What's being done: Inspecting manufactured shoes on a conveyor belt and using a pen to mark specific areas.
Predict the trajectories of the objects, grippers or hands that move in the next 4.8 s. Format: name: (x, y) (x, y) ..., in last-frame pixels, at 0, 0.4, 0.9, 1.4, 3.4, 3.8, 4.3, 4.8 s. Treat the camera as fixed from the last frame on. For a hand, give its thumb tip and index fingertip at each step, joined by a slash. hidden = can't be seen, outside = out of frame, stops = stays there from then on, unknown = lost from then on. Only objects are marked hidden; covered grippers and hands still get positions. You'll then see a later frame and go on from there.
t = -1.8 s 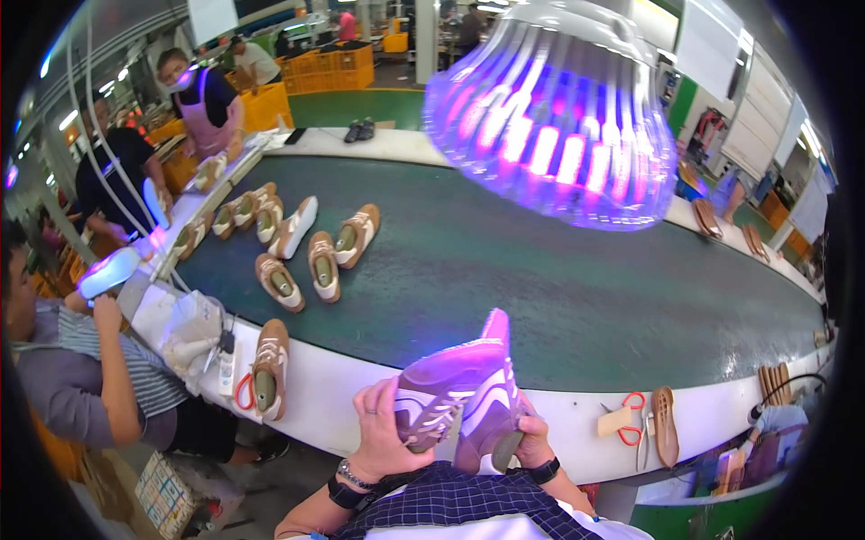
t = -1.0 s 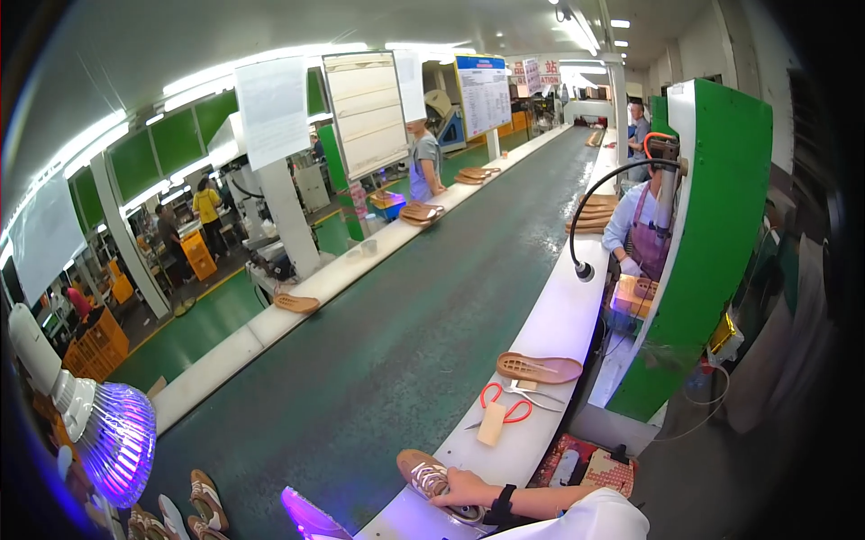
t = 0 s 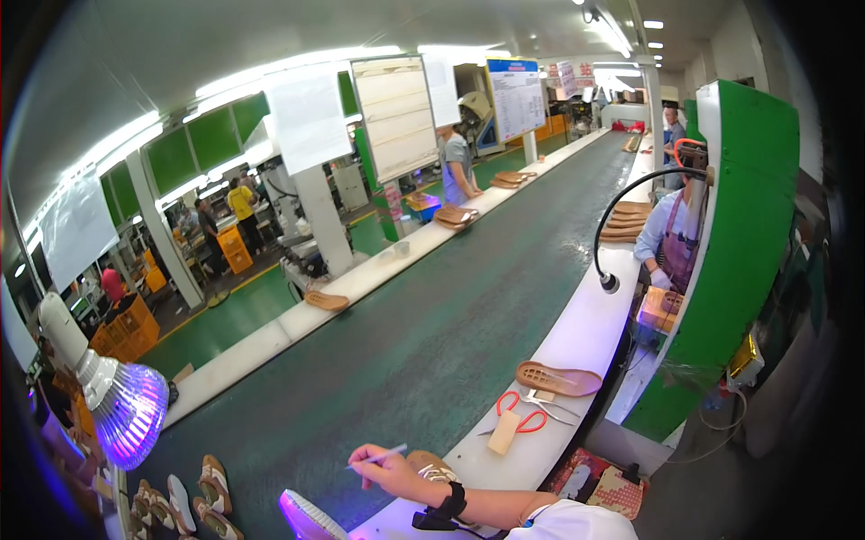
brown sneaker with white stripes: (311, 518) outside outside outside outside stops
thin white marking pen: (377, 456) (337, 441) (290, 471) (287, 470) (296, 462) (297, 462) (301, 465) (306, 467)
left hand: (369, 489)/(427, 458) outside outside outside outside stops
right hand: (355, 464)/(351, 461) (325, 444)/(317, 454) (279, 487)/(283, 496) (278, 487)/(284, 496) (286, 478)/(289, 486) (286, 478)/(290, 487) (290, 480)/(293, 489) (294, 481)/(297, 490)

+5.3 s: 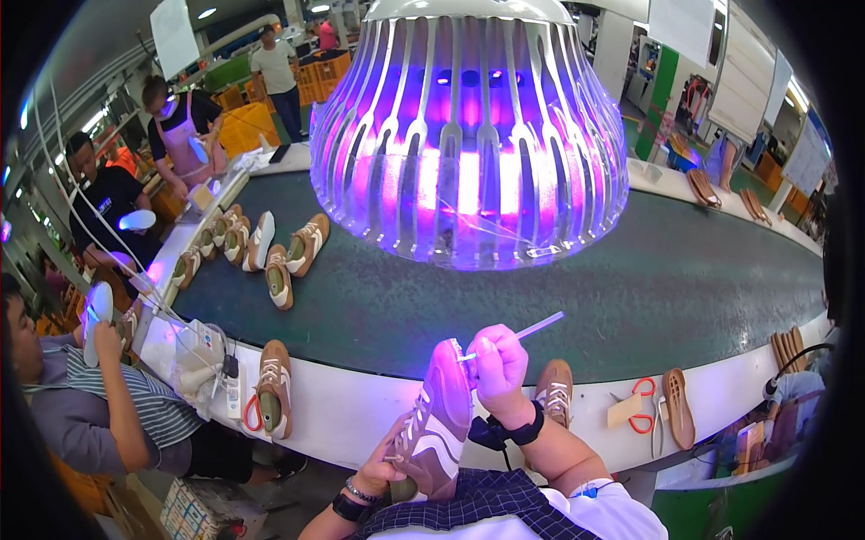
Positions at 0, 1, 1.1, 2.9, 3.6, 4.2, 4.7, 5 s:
brown sneaker with white stripes: (434, 423) (414, 418) (413, 418) (426, 425) (421, 421) stops
thin white marking pen: (511, 337) (497, 350) (498, 349) (508, 355) (506, 352) (504, 353) (504, 359) (504, 363)
left hand: (398, 477)/(414, 415) (378, 471)/(411, 415) (377, 470)/(413, 415) (390, 472)/(409, 418) (380, 471)/(409, 424) (379, 469)/(403, 417) (376, 468)/(403, 424) (376, 463)/(396, 424)
right hand: (485, 341)/(476, 351) (465, 353)/(457, 359) (466, 353)/(457, 359) (477, 362)/(471, 372) stops

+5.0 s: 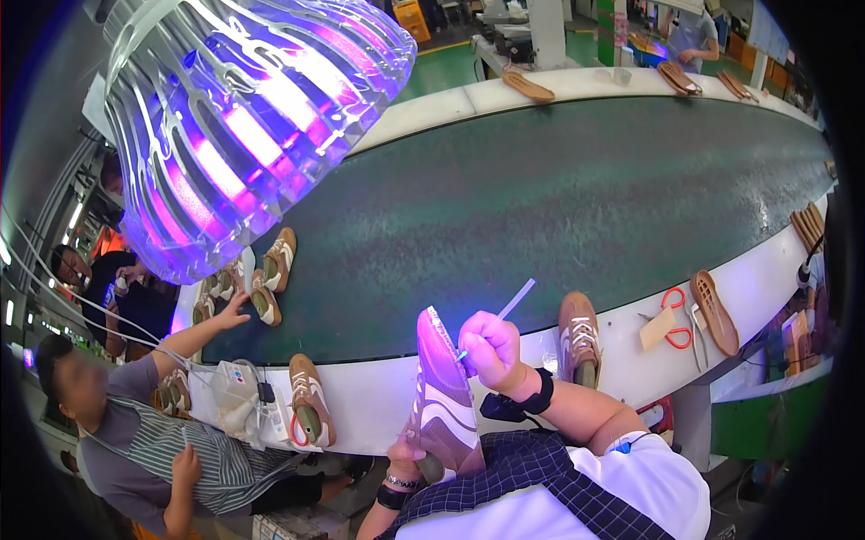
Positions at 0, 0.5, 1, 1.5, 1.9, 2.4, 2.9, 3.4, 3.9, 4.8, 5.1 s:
brown sneaker with white stripes: (443, 396) (441, 399) (439, 398) (442, 402) (439, 394) (409, 337) (412, 350) (416, 364) (419, 376) (373, 408) (374, 412)
brown sneaker with white stripes: (580, 343) (580, 343) (580, 343) (580, 343) (580, 343) (577, 353) (579, 343) (574, 344) (545, 351) (448, 381) (447, 387)
thin white marking pen: (496, 319) (493, 331) (490, 309) (487, 310) (517, 309) hidden hidden hidden hidden hidden hidden
left hand: (413, 447)/(426, 403) (416, 454)/(430, 400) (419, 461)/(423, 395) (418, 458)/(422, 395) (418, 446)/(426, 390) (497, 352)/(513, 313) (488, 321)/(495, 296) (440, 352)/(439, 338) (408, 417)/(400, 382) (387, 456)/(387, 417) (384, 431)/(385, 405)
right hand: (468, 334)/(466, 346) (464, 350)/(463, 359) (457, 319)/(451, 327) (454, 325)/(449, 331) (487, 317)/(478, 321) (576, 370)/(592, 361) (562, 378)/(573, 372) (561, 380)/(577, 368) (572, 388)/(564, 362) (496, 417)/(467, 366) (475, 411)/(463, 376)

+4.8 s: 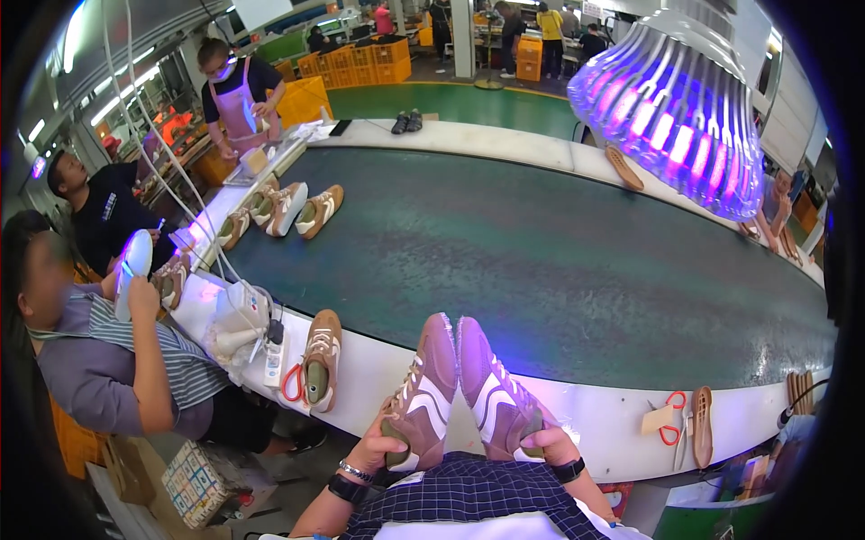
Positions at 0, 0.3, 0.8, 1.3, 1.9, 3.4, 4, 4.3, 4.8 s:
brown sneaker with white stripes: (422, 394) (411, 399) (334, 254) stops
brown sneaker with white stripes: (496, 394) (487, 401) (471, 392) (426, 333) (372, 209) (331, 200) stops
brown sneaker with white stripes: (322, 359) (322, 359) (322, 359) (324, 359) (334, 355) (363, 234) (391, 201) (404, 187) (423, 166)
left hand: (399, 446)/(410, 408) (400, 420)/(405, 395) (320, 281)/(314, 273) (318, 396)/(304, 380) (346, 393)/(319, 372) (348, 251)/(343, 236) (412, 365)/(405, 349) (413, 365)/(411, 345) (411, 356)/(403, 344)
right hand: (530, 441)/(512, 388) (505, 431)/(498, 397) (485, 417)/(483, 393) (432, 337)/(426, 333) (369, 196)/(365, 197) (476, 370)/(487, 363) (475, 365)/(486, 363) (483, 377)/(502, 361) (562, 404)/(566, 396)

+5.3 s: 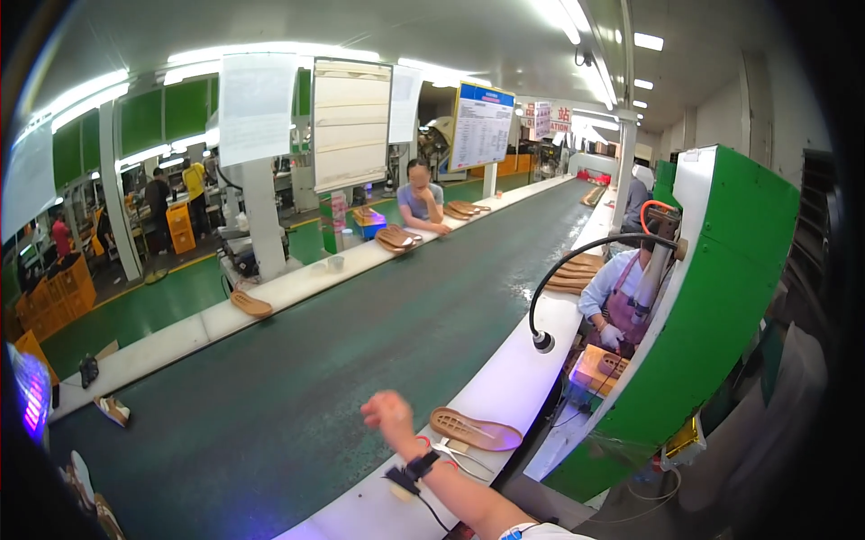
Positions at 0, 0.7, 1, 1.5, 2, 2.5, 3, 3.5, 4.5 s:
thin white marking pen: (378, 409) (358, 383) (360, 475) (366, 487) (404, 487) (413, 493) hidden hidden hidden
tan rectangular rubber block: (401, 489) (401, 489) (401, 489) (401, 489) (401, 489) (401, 489) (427, 473) (429, 472) (469, 443)
left hand: outside outside outside outside (179, 525)/(163, 522) (242, 452)/(260, 435) (379, 319)/(403, 304) (322, 380)/(345, 370) outside
right hand: (377, 396)/(372, 401) (342, 381)/(345, 366) (351, 488)/(351, 464) (353, 495)/(362, 483) (401, 492)/(406, 473) (404, 501)/(406, 484) (401, 500)/(422, 472) (409, 500)/(427, 469) (467, 465)/(475, 444)

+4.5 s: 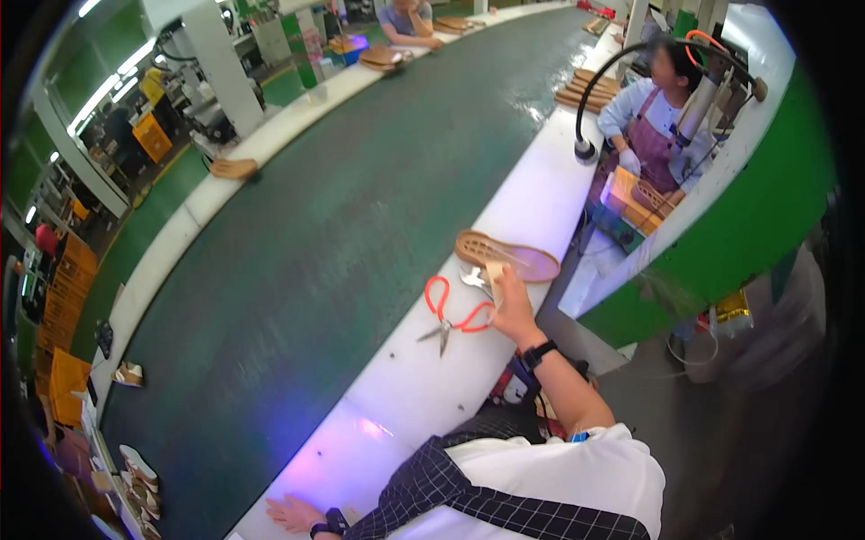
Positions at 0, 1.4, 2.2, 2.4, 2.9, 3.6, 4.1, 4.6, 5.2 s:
thin white marking pen: hidden hidden hidden (445, 345) (447, 346) (442, 343) (446, 364) (555, 429) hidden
red-handled scissors: (450, 316) (437, 334) (435, 333) (423, 339) (427, 337) (422, 334) (430, 354) (549, 396) hidden
left hand: (286, 497)/(265, 502) (370, 353)/(355, 336) (433, 334)/(426, 298) (442, 372)/(468, 301) (485, 244)/(439, 155) (305, 435)/(287, 434) (299, 448)/(287, 447) (283, 444)/(275, 447) (294, 442)/(284, 448)
right hand: (493, 306)/(499, 280) (452, 355)/(447, 345) (437, 348)/(435, 338) (435, 349)/(430, 338) (435, 349)/(427, 331) (424, 343)/(426, 331) (439, 368)/(437, 355) (545, 414)/(557, 413) (546, 391)/(550, 392)

